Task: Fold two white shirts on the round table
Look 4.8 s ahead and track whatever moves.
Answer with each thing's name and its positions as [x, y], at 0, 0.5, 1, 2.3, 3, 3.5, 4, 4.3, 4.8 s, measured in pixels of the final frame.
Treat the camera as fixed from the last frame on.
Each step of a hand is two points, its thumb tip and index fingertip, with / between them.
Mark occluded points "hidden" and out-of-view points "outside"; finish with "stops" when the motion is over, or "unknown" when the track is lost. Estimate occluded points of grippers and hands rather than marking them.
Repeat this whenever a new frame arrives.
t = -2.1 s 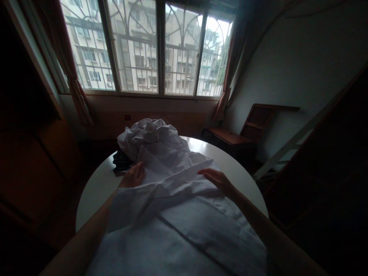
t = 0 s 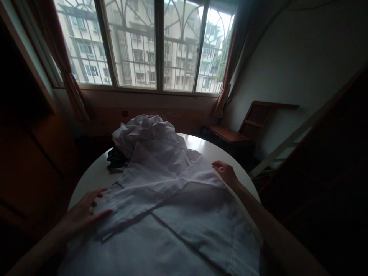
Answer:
white long-sleeved shirt: [167, 211] [169, 213] [170, 215] [168, 218] [168, 218] [167, 216] stops
left hand: [110, 207]/[108, 190] [105, 230]/[116, 222] [101, 244]/[104, 243] [98, 216]/[95, 225] [99, 215]/[96, 221] [104, 222]/[111, 209] stops
right hand: [214, 166]/[211, 166] [200, 160]/[198, 160] [207, 155]/[204, 153] [229, 188]/[226, 187] [227, 187]/[223, 186] [221, 173]/[217, 173] [203, 166]/[204, 160] [207, 162]/[207, 159] [205, 155]/[206, 155]

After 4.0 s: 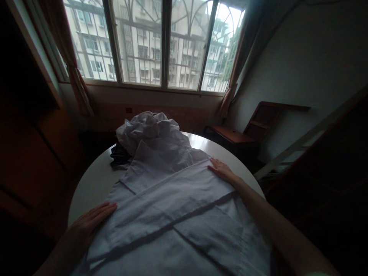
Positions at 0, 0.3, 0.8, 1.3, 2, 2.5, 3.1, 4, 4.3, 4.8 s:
white long-sleeved shirt: [173, 215] [172, 216] [171, 215] [171, 216] [171, 218] [171, 218] [170, 219] [170, 220] [170, 224] [170, 224]
left hand: [106, 223]/[116, 209] [107, 223]/[115, 209] [107, 223]/[116, 209] [108, 222]/[116, 208] [107, 222]/[116, 209] [106, 223]/[115, 208] [106, 223]/[115, 208] [104, 221]/[110, 208] [107, 225]/[112, 210] [134, 240]/[134, 243]
right hand: [208, 167]/[209, 160] [212, 163]/[212, 160] [211, 156]/[211, 156] [220, 171]/[219, 164] [236, 188]/[230, 184] [237, 190]/[225, 182] [231, 197]/[224, 185] [164, 204]/[163, 187] [152, 211]/[150, 193] [162, 197]/[153, 192]

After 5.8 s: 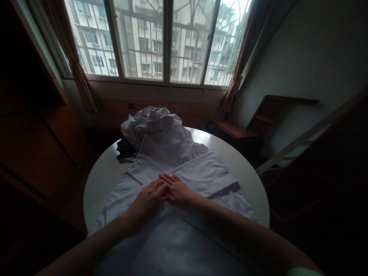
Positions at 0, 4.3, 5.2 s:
white long-sleeved shirt: [174, 215] [197, 205] [183, 193]
left hand: [164, 196]/[169, 189] [128, 200]/[132, 199] [132, 123]/[128, 125]
right hand: [162, 196]/[157, 182] [228, 139]/[226, 140] [238, 140]/[236, 140]

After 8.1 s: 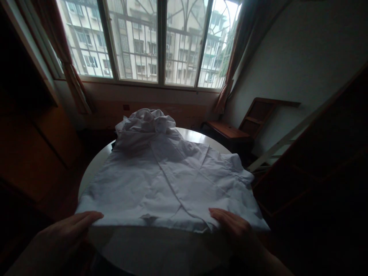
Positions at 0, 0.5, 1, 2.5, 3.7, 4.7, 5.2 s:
white long-sleeved shirt: [173, 186] [168, 185] [167, 169] [170, 172] [170, 171] [171, 165] [170, 171]
right hand: [222, 223]/[210, 217] [243, 219]/[237, 206] [242, 182]/[241, 183] [241, 185]/[242, 188] [240, 184]/[241, 186] [183, 176]/[177, 169] [184, 188]/[181, 174]

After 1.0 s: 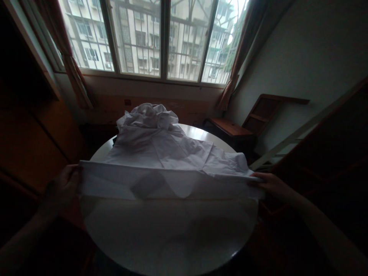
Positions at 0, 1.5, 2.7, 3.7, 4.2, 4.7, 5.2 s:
left hand: [79, 169]/[82, 168] [98, 177]/[96, 180] [104, 170]/[99, 176] [171, 174]/[175, 163] [160, 182]/[159, 170] [115, 177]/[113, 167] [114, 178]/[110, 167]
right hand: [248, 182]/[246, 183] [245, 184]/[246, 187] [244, 183]/[245, 186] [186, 174]/[180, 167] [186, 186]/[184, 172] [220, 178]/[220, 169] [221, 178]/[223, 168]

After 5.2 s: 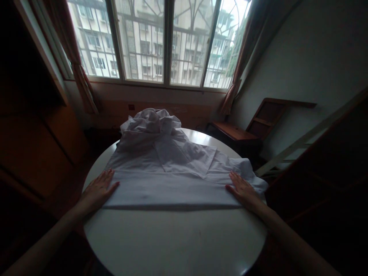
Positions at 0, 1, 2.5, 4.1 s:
white long-sleeved shirt: [175, 175] [169, 176] [174, 182] [172, 183]
left hand: [116, 184]/[113, 172] [138, 134]/[141, 131] [109, 178]/[113, 177] [121, 167]/[118, 159]
right hand: [226, 185]/[228, 174] [200, 145]/[197, 142] [236, 179]/[230, 176] unknown

